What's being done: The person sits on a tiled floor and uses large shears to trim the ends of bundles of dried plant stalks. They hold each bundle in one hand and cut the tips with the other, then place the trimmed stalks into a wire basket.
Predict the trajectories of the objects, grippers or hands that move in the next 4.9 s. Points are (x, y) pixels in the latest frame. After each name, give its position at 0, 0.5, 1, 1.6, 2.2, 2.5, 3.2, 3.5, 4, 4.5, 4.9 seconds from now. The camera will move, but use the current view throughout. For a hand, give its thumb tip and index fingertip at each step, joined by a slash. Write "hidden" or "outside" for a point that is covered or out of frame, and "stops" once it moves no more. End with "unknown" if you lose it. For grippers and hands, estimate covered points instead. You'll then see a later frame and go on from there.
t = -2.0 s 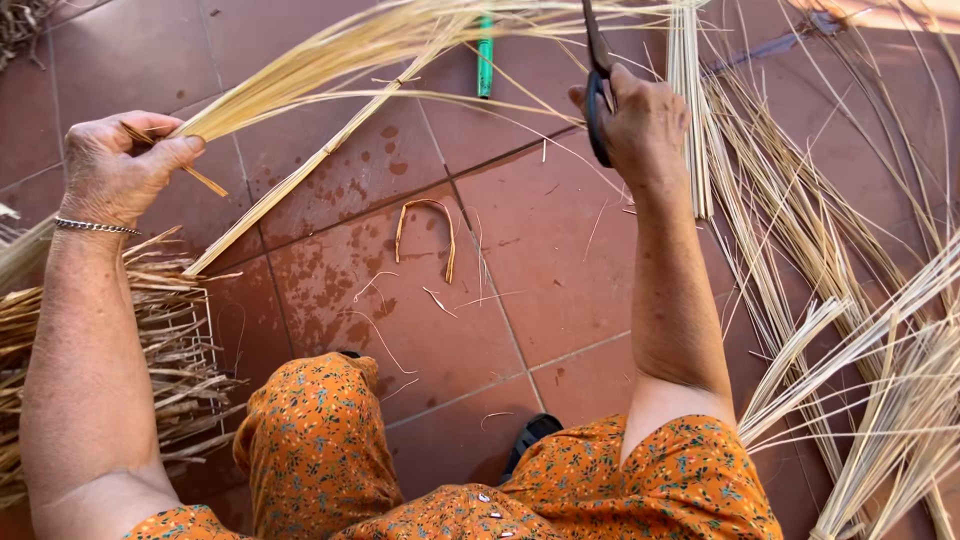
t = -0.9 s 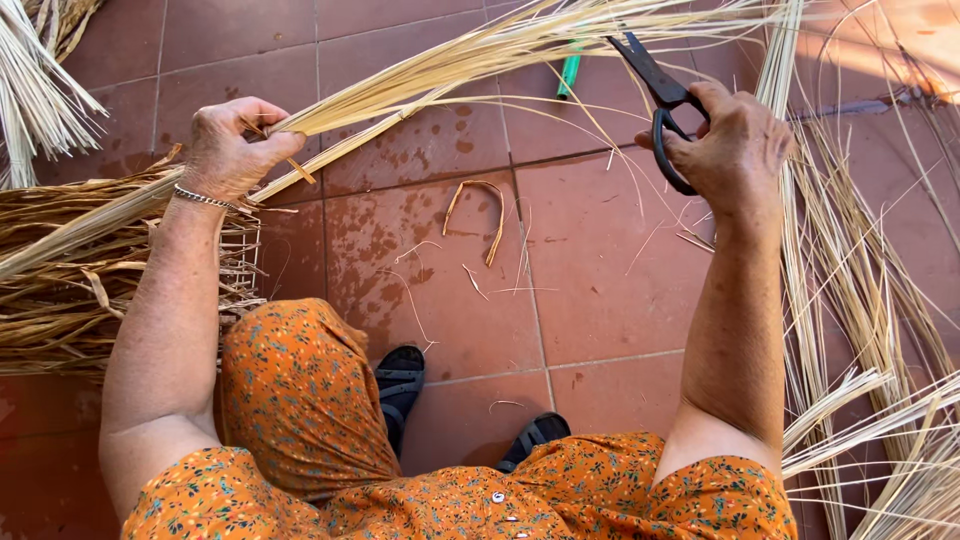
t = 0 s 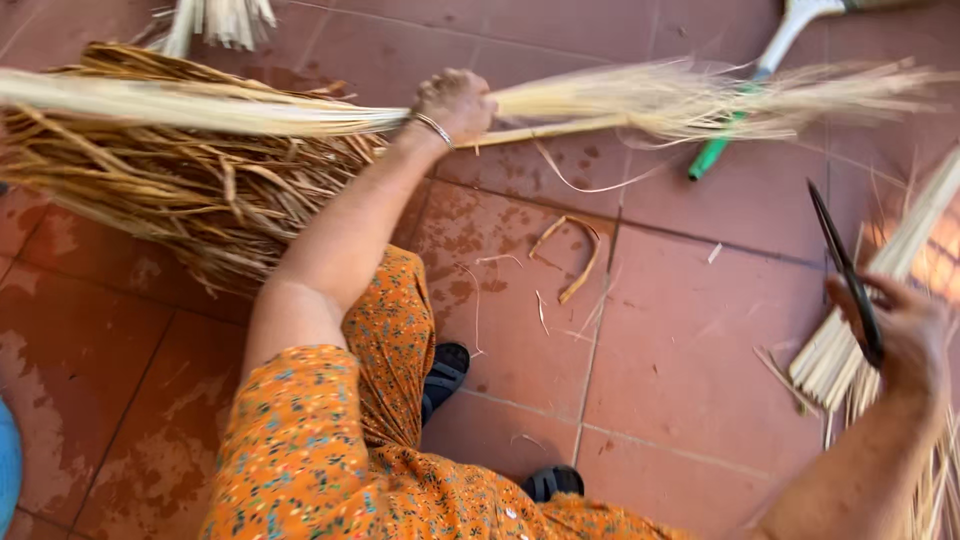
large black shears: (850, 278) (840, 260) (792, 269) (772, 241) (766, 275) (811, 292) (740, 319) (769, 311) (733, 295) (716, 288) (704, 284)
bundle of long pale dried stalks: (502, 104) (511, 107) (521, 127) (530, 147) (523, 148) (513, 147) (507, 155) (505, 160) (507, 165) (509, 170) (511, 173)
left hand: (498, 93)/(493, 103) (510, 112)/(502, 126) (506, 136)/(497, 149) (513, 151)/(505, 165) (504, 152)/(497, 167) (492, 148)/(486, 163) (483, 165)/(475, 177) (484, 170)/(477, 179) (486, 182)/(483, 183) (491, 186)/(490, 184) (493, 191)/(492, 189)
right hand: (821, 271)/(843, 269) (835, 282)/(833, 246) (766, 311)/(802, 278) (725, 279)/(795, 242) (741, 291)/(763, 287) (812, 291)/(782, 300) (745, 338)/(727, 323) (803, 329)/(743, 312) (763, 306)/(706, 298) (755, 295)/(688, 293) (736, 282)/(679, 288)

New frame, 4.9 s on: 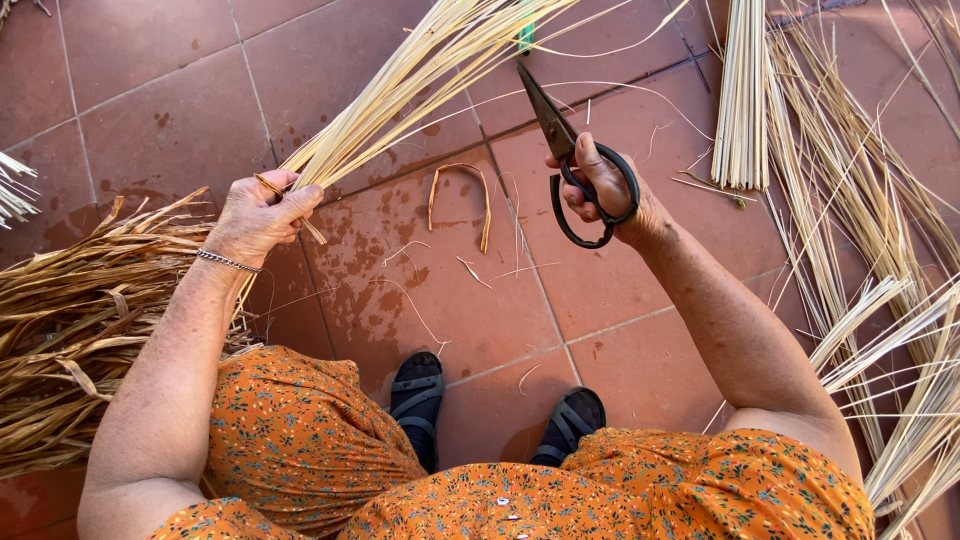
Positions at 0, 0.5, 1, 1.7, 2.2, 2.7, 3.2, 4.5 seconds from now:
large black shears: (566, 148) (589, 191) (548, 143) (554, 150) (662, 234) (661, 259) (650, 266) (654, 299)
bundle of long pale dried stalks: (322, 162) (308, 165) (392, 243) (507, 158) (504, 178) (533, 230) (534, 237) (523, 231)
left hand: (316, 192)/(319, 189) (288, 197)/(295, 211) (306, 325)/(305, 331) (513, 215)/(496, 142) (493, 199)/(507, 209) (517, 246)/(513, 259) (516, 249)/(516, 266) (512, 257)/(507, 266)
right hand: (588, 129)/(551, 165) (587, 163)/(566, 191) (557, 133)/(534, 152) (541, 161)/(553, 193) (636, 266)/(657, 243) (614, 292)/(673, 248) (611, 299)/(668, 254) (700, 339)/(630, 296)

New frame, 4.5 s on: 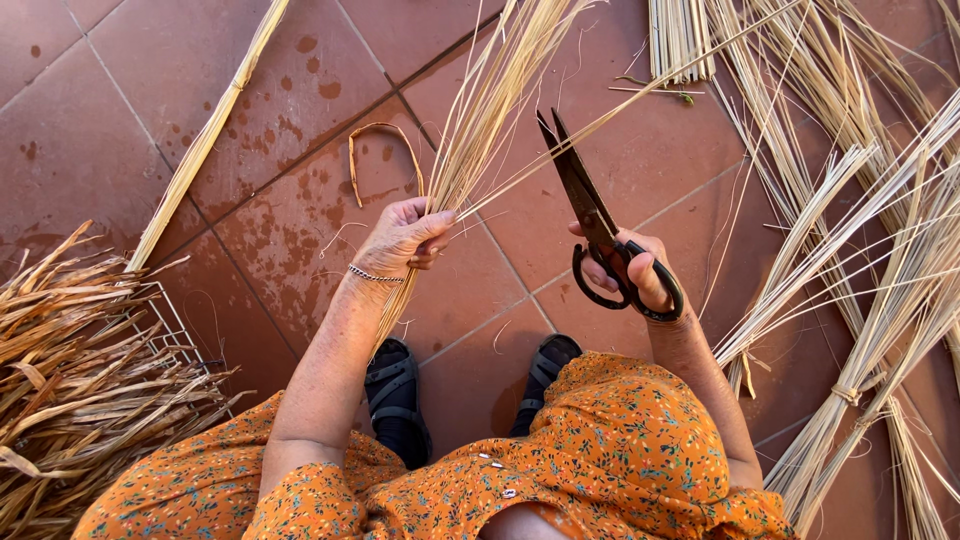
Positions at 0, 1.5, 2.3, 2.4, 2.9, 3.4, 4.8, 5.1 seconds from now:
large black shears: (597, 228) (555, 199) (714, 159) (665, 187) (561, 225) (548, 234) (631, 177) (620, 178)
bundle of long pale dried stalks: (453, 183) (440, 166) (433, 161) (428, 162) (433, 165) (435, 164) (443, 155) (445, 162)
left hand: (447, 214)/(445, 223) (442, 187)/(430, 183) (436, 189)/(432, 187) (436, 187)/(431, 182) (441, 190)/(436, 186) (446, 190)/(444, 186) (433, 176)/(436, 192) (435, 189)/(441, 199)
right hand: (646, 263)/(576, 228) (555, 246)/(574, 184) (684, 199)/(712, 145) (642, 235)/(666, 172) (556, 276)/(576, 204) (546, 276)/(558, 221) (655, 220)/(617, 172) (666, 222)/(598, 182)

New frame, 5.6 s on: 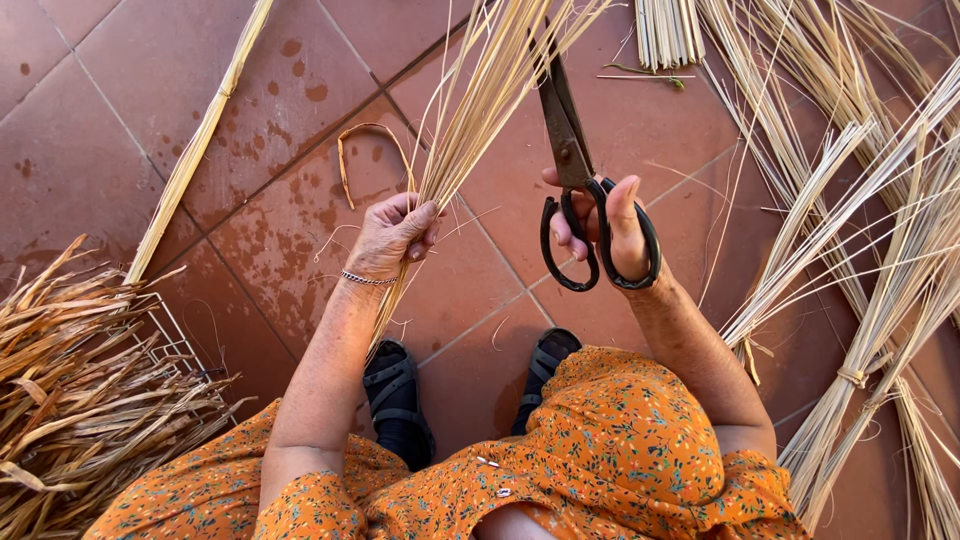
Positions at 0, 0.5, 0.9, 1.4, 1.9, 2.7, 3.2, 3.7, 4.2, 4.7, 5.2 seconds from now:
large black shears: (571, 159) (604, 181) (547, 212) (572, 210) (587, 160) (580, 159) (626, 127) (563, 187) (553, 191) (594, 169) (580, 168)
right hand: (637, 180)/(547, 174) (636, 220)/(577, 185) (584, 251)/(532, 217) (587, 244)/(553, 211) (650, 189)/(558, 167) (643, 201)/(555, 163) (652, 163)/(587, 142) (611, 223)/(539, 196) (590, 222)/(536, 199) (611, 216)/(569, 176) (613, 176)/(557, 179)

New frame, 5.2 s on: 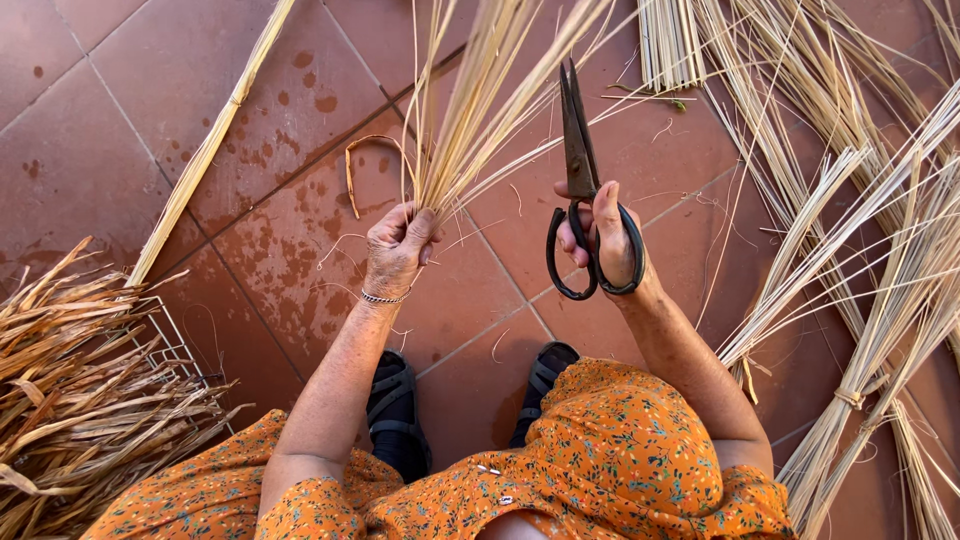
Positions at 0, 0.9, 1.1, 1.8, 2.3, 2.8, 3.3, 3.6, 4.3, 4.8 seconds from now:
large black shears: (582, 177) (574, 166) (612, 131) (699, 42) (691, 46) (725, 57) (677, 119) (611, 152) (628, 62) (609, 87)
bundle of long pale dried stalks: (441, 185) (457, 195) (459, 194) (461, 199) (459, 198) (450, 193) (431, 185) (431, 187) (449, 199) (449, 200)
left hand: (426, 213)/(434, 217) (445, 222)/(447, 210) (445, 223)/(447, 212) (448, 229)/(449, 217) (447, 228)/(447, 216) (439, 223)/(443, 216) (423, 213)/(426, 220) (424, 216)/(427, 223) (435, 229)/(433, 245) (433, 229)/(433, 244)
right hand: (614, 184)/(559, 188) (613, 200)/(556, 170) (654, 173)/(590, 137) (782, 78)/(650, 55) (700, 80)/(666, 66) (740, 99)/(689, 56) (683, 161)/(655, 107) (631, 207)/(596, 142) (702, 90)/(587, 77) (682, 114)/(570, 101)

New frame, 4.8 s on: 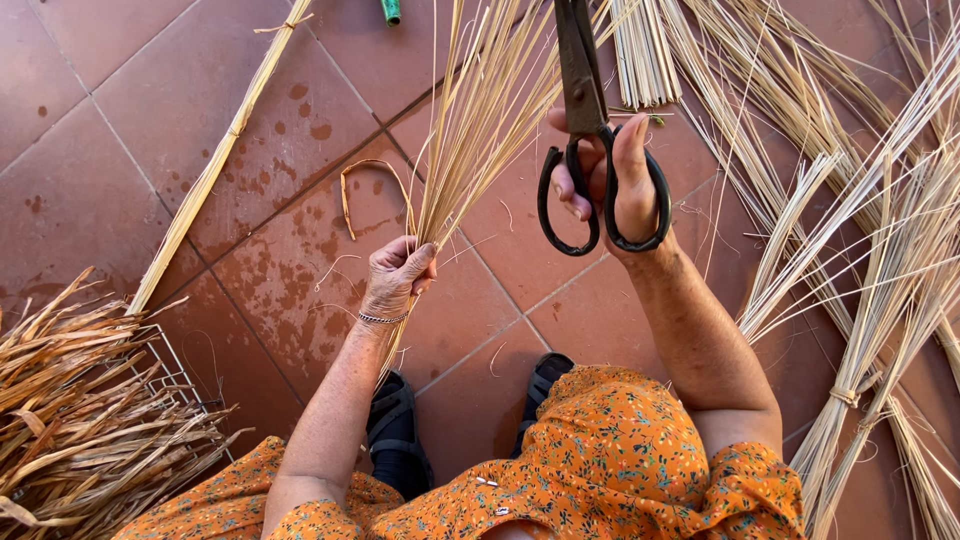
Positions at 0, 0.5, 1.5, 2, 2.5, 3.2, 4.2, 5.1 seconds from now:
large black shears: (583, 105) (597, 91) (575, 116) (630, 107) (531, 201) (528, 172) (538, 161) (600, 170)
bundle of long pale dried stalks: (442, 218) (441, 218) (443, 220) (439, 219) (431, 216) (450, 215) (453, 219) (427, 203)
left hand: (429, 246)/(429, 260) (429, 246)/(431, 260) (431, 247)/(431, 260) (430, 248)/(429, 256) (422, 234)/(430, 238) (435, 243)/(432, 230) (441, 244)/(432, 228) (425, 232)/(418, 232)
right hand: (650, 125)/(550, 120) (644, 109)/(563, 117) (609, 142)/(551, 129) (655, 145)/(595, 113) (555, 215)/(519, 213) (567, 189)/(512, 181) (562, 180)/(525, 170) (613, 208)/(575, 176)

